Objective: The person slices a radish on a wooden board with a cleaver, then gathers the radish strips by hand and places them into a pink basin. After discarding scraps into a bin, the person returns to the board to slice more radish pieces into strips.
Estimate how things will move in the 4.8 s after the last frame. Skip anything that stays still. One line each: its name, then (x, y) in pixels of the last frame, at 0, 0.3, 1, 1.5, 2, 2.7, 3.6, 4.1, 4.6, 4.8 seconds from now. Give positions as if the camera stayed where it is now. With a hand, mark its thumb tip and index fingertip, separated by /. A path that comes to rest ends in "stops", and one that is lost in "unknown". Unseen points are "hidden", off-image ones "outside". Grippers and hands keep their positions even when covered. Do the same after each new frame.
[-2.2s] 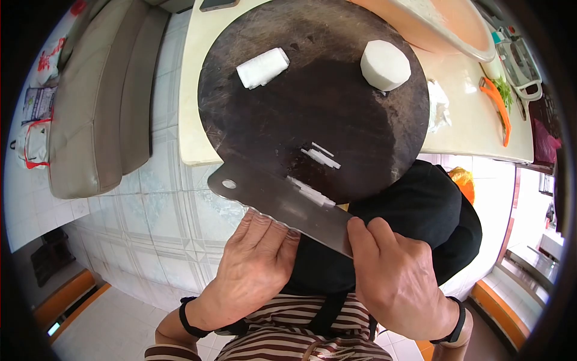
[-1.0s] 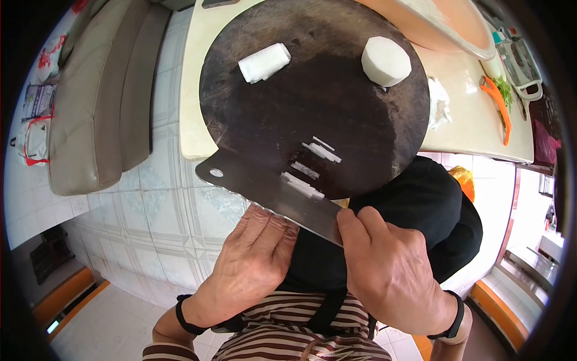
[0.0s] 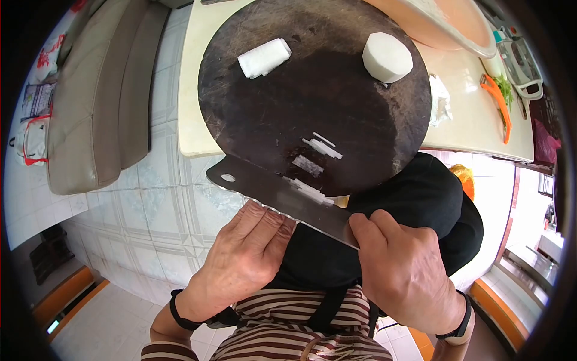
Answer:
steel cleaver with black handle: (284, 199) (277, 174) (341, 143) (375, 147) (489, 138) (486, 137) (488, 143) (488, 145) stops
bunch of thin radish strips: (312, 170) (312, 170) hidden hidden (305, 158) (326, 159) (292, 143) (295, 146) stops
left hand: (283, 231)/(286, 217) (282, 226)/(290, 209) (259, 157)/(297, 126) (309, 153)/(332, 128) (287, 171)/(302, 140) (305, 166)/(344, 142) (289, 141)/(301, 118) (275, 177)/(283, 148) (277, 148)/(282, 123) (273, 145)/(279, 114)
right hand: (364, 254)/(364, 232) (363, 237)/(359, 222) (367, 210)/(367, 233) (395, 224)/(389, 242) (487, 183)/(477, 188) (482, 181)/(472, 177) (481, 184)/(471, 182) (481, 185)/(472, 183) stops

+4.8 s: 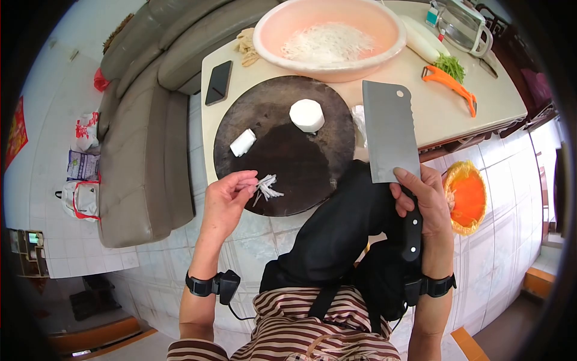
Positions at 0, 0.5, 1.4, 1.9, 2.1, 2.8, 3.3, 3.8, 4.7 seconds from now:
steel cleaver with black handle: (392, 135) (393, 136) (396, 136) (432, 148) (461, 164) (484, 181) (485, 184) (484, 183) (480, 179)
bunch of thin radish strips: (268, 188) (268, 186) (272, 185) (254, 146) (271, 96) (316, 48) hidden hidden hidden
left hand: (253, 190)/(253, 173) (252, 192)/(255, 176) (261, 193)/(273, 182) (252, 151)/(254, 140) (269, 102)/(268, 91) (313, 51)/(301, 31) (325, 55)/(324, 26) (312, 56)/(314, 40) (261, 197)/(258, 180)
right hand: (400, 169)/(392, 171) (401, 169)/(393, 171) (404, 170)/(398, 176) (437, 184)/(431, 192) (463, 198)/(458, 201) (483, 212)/(479, 213) (483, 213)/(479, 216) (482, 212)/(479, 212) (479, 206)/(475, 208)

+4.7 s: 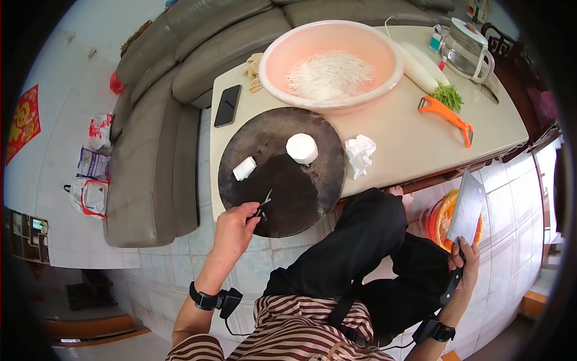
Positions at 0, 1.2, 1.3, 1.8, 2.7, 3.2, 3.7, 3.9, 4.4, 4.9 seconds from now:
steel cleaver with black handle: (467, 211) (461, 205) (461, 204) (459, 205) (474, 217) (474, 216) (465, 205) (458, 202) (429, 192) (267, 211)
thin white radish slices: (244, 168) (244, 168) (244, 168) (244, 168) hidden hidden (243, 167) (246, 167) (245, 170) (255, 223)
left hand: (257, 219)/(255, 204) (259, 211)/(262, 195) (259, 215)/(263, 198) (254, 202)/(256, 185) (306, 90)/(305, 75) (301, 109)/(309, 85) (243, 176)/(241, 155) (243, 179)/(240, 160) (239, 178)/(239, 167) (251, 231)/(248, 220)
right hand: (464, 238)/(461, 239) (459, 232)/(455, 234) (459, 231)/(455, 233) (457, 232)/(454, 234) (468, 244)/(465, 248) (468, 245)/(465, 247) (462, 237)/(458, 238) (454, 236)/(450, 234) (426, 229)/(421, 228) (295, 256)/(295, 248)

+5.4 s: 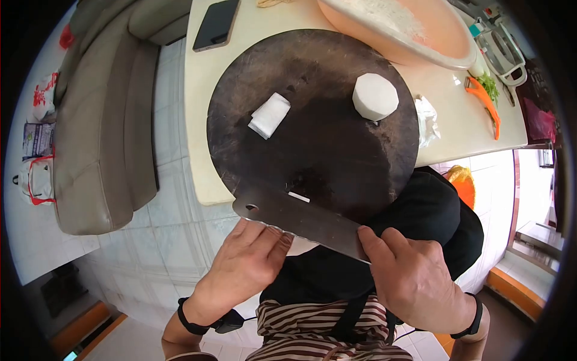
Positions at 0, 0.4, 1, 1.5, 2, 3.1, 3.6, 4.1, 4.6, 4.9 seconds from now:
steel cleaver with black handle: (304, 223) (303, 224) (300, 222) (280, 217) (266, 208) (271, 213) (275, 217) (278, 222) (281, 223) (268, 205)
left hand: (281, 244)/(286, 231) (279, 254)/(287, 244) (277, 264)/(280, 256) (278, 263)/(286, 250) (280, 257)/(290, 245) (281, 257)/(287, 244) (278, 259)/(287, 245) (276, 259)/(286, 246) (276, 260)/(284, 248) (278, 255)/(288, 241)
right hand: (379, 269)/(370, 232) (380, 261)/(369, 226) (375, 254)/(359, 216) (356, 253)/(348, 216) (345, 246)/(336, 210) (346, 253)/(337, 217) (351, 256)/(343, 223) (352, 260)/(346, 226) (354, 262)/(349, 231) (343, 246)/(339, 225)

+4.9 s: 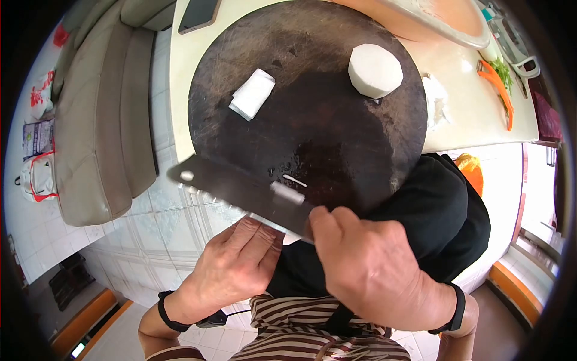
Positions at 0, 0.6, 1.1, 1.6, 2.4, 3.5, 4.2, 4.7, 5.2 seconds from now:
steel cleaver with black handle: (247, 196) (278, 196) (256, 193) (264, 199) (257, 186) (261, 197) (269, 212) (263, 207) (257, 200)
left hand: (263, 249)/(273, 234) (280, 233)/(287, 217) (278, 241)/(282, 230) (278, 246)/(283, 236) (278, 243)/(285, 231) (278, 243)/(281, 234) (279, 241)/(282, 234) (279, 237)/(285, 225) (278, 237)/(282, 230)
right hand: (333, 244)/(328, 220) (368, 242)/(360, 218) (352, 242)/(342, 210) (351, 247)/(342, 211) (349, 243)/(342, 216) (350, 252)/(344, 227) (352, 259)/(346, 231) (351, 258)/(347, 234) (345, 254)/(339, 230)

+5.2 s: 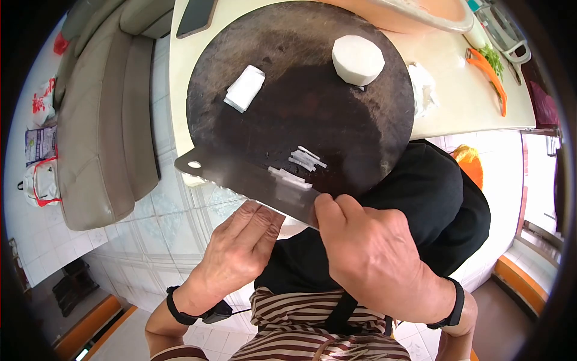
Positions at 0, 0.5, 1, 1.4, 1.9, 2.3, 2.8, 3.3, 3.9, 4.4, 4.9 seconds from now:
steel cleaver with black handle: (250, 183) (245, 184) (250, 195) (262, 202) (258, 202) (250, 186) (248, 192) (265, 200) (264, 195) (266, 200) (242, 179)
right hand: (338, 236)/(331, 211) (335, 236)/(329, 218) (336, 242)/(328, 220) (347, 253)/(338, 231) (346, 251)/(339, 237) (340, 241)/(330, 227) (339, 241)/(328, 229) (347, 247)/(342, 239) (351, 251)/(350, 243) (353, 254)/(350, 242) (325, 231)/(324, 230)

